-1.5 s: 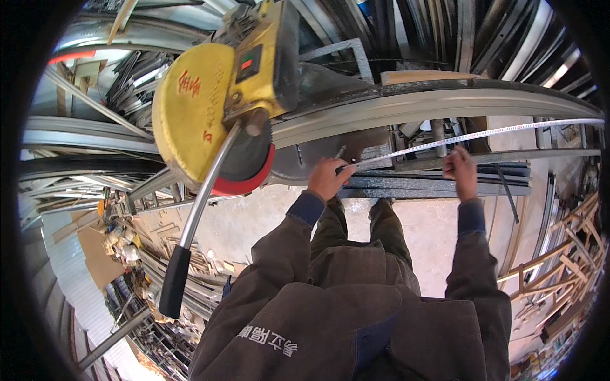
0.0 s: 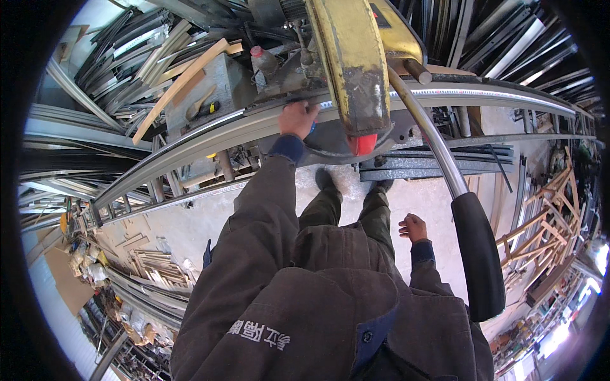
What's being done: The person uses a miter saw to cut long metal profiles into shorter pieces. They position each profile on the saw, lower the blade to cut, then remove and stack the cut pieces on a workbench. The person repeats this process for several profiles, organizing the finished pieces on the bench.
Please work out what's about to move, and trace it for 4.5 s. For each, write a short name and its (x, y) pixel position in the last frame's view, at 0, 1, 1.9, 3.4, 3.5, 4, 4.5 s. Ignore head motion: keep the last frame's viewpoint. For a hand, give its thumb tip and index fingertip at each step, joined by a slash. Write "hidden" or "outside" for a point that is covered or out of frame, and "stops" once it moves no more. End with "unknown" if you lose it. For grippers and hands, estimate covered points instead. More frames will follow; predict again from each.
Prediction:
blue tape measure: (312, 125) (313, 125) (320, 151) (329, 250) (334, 247) (317, 265) (326, 226)
left hand: (318, 107)/(306, 112) (318, 106)/(308, 110) (333, 133)/(323, 134) (339, 244)/(334, 241) (345, 245)/(337, 244) (325, 263)/(323, 261) (268, 273)/(275, 273)
right hand: (407, 218)/(403, 217) (411, 219)/(408, 217) (408, 215)/(405, 215) (492, 187)/(484, 182) (490, 189)/(480, 184) (473, 185)/(465, 185) (322, 229)/(324, 230)

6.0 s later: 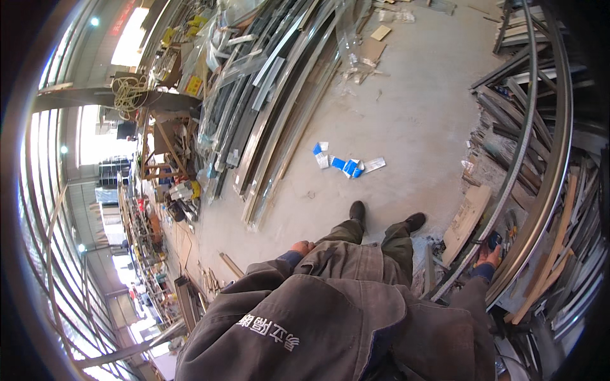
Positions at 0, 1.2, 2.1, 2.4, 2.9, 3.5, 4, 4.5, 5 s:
long beige metal profile: (289, 129) (289, 129) (289, 129) (289, 129) (294, 117) (300, 110) (292, 89) (286, 60) (280, 54)
left hand: (314, 245)/(312, 248) (271, 214)/(274, 220) (263, 170)/(261, 170) (273, 156)/(274, 156) (275, 158)/(270, 153) (272, 160)/(272, 157) (252, 184)/(255, 175) (224, 171)/(227, 186) (217, 172)/(222, 179)
right hand: (500, 245)/(492, 244) (321, 169)/(327, 170) (282, 153)/(287, 156) (286, 149)/(292, 152) (286, 140)/(291, 144) (286, 143)/(290, 145) (289, 144)/(292, 150) (277, 107)/(272, 112) (257, 103)/(259, 108)

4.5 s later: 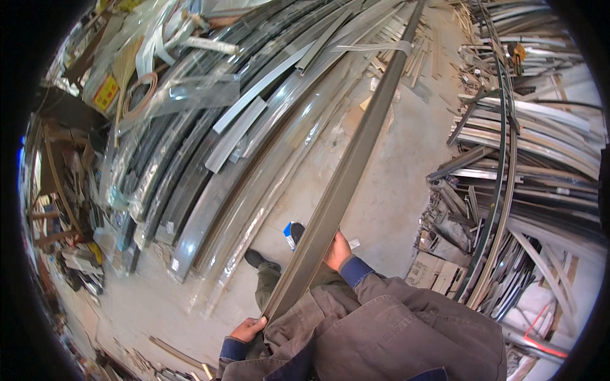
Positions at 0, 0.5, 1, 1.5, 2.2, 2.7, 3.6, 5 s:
long beige metal profile: (355, 157) (354, 148) (350, 152) (318, 157) (285, 155) (478, 161) stops
left hand: (263, 319)/(267, 332) (265, 327)/(262, 328) (263, 339)/(253, 324) (281, 351)/(272, 341) (196, 319)/(199, 302) (224, 265)/(235, 265) (270, 284)/(268, 279) (388, 244)/(383, 241)
right hand: (334, 224)/(317, 225) (323, 223)/(310, 224) (329, 202)/(314, 206) (306, 195)/(289, 194) (284, 190)/(271, 195) (379, 297)/(373, 298) (348, 313)/(344, 316) (367, 327)/(362, 325)

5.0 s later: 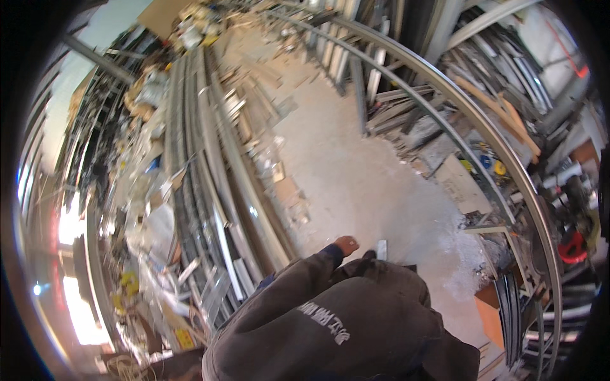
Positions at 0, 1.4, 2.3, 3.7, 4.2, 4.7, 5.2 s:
left hand: (358, 248)/(355, 248) (382, 271)/(382, 267) (529, 200)/(532, 186) (520, 196)/(521, 185) (521, 197)/(523, 186) stops
right hand: (426, 304)/(424, 305) (452, 311)/(446, 308) (475, 328)/(469, 328) (591, 246)/(590, 242) (587, 234)/(587, 230) (591, 251)/(590, 247) unknown

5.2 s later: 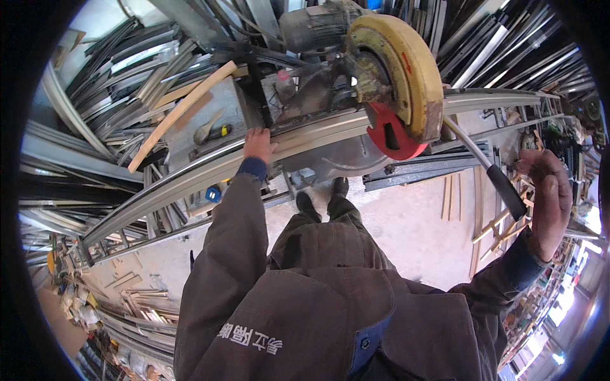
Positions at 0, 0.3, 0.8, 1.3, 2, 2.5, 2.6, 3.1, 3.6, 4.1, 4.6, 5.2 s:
left hand: (276, 144)/(268, 133) (268, 166)/(260, 161) (280, 271)/(277, 275) (279, 260)/(277, 262) (277, 261)/(276, 263) (277, 261)/(275, 263) (277, 261)/(276, 263) (277, 263)/(276, 264) (275, 262)/(274, 263) (270, 257)/(268, 257) (261, 183)/(252, 179) (274, 156)/(260, 139)
right hand: (548, 179)/(538, 150) (519, 166)/(513, 146) (517, 137)/(511, 123) (521, 139)/(515, 124) (522, 141)/(515, 124) (524, 142)/(517, 127) (524, 142)/(517, 127) (526, 142)/(518, 127) (524, 144)/(515, 129) (519, 152)/(509, 142) (518, 157)/(510, 142) (519, 169)/(510, 156)

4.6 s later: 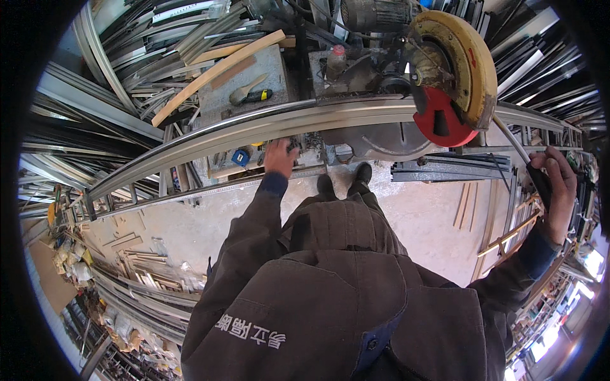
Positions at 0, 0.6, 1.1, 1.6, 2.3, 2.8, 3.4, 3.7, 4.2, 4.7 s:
left hand: (297, 152)/(287, 146) (315, 127)/(304, 108) (313, 127)/(303, 109) (305, 127)/(296, 109) (309, 127)/(299, 110) (310, 127)/(301, 109) (303, 128)/(295, 109) (303, 127)/(295, 109) (307, 127)/(298, 111) (308, 127)/(299, 109)
right hand: (550, 160)/(544, 147) (551, 169)/(544, 158) (551, 169)/(544, 156) (543, 162)/(538, 154) (547, 165)/(541, 153) (549, 168)/(542, 154) (542, 164)/(536, 155) (541, 165)/(535, 155) (545, 168)/(538, 160) (535, 184)/(528, 170)

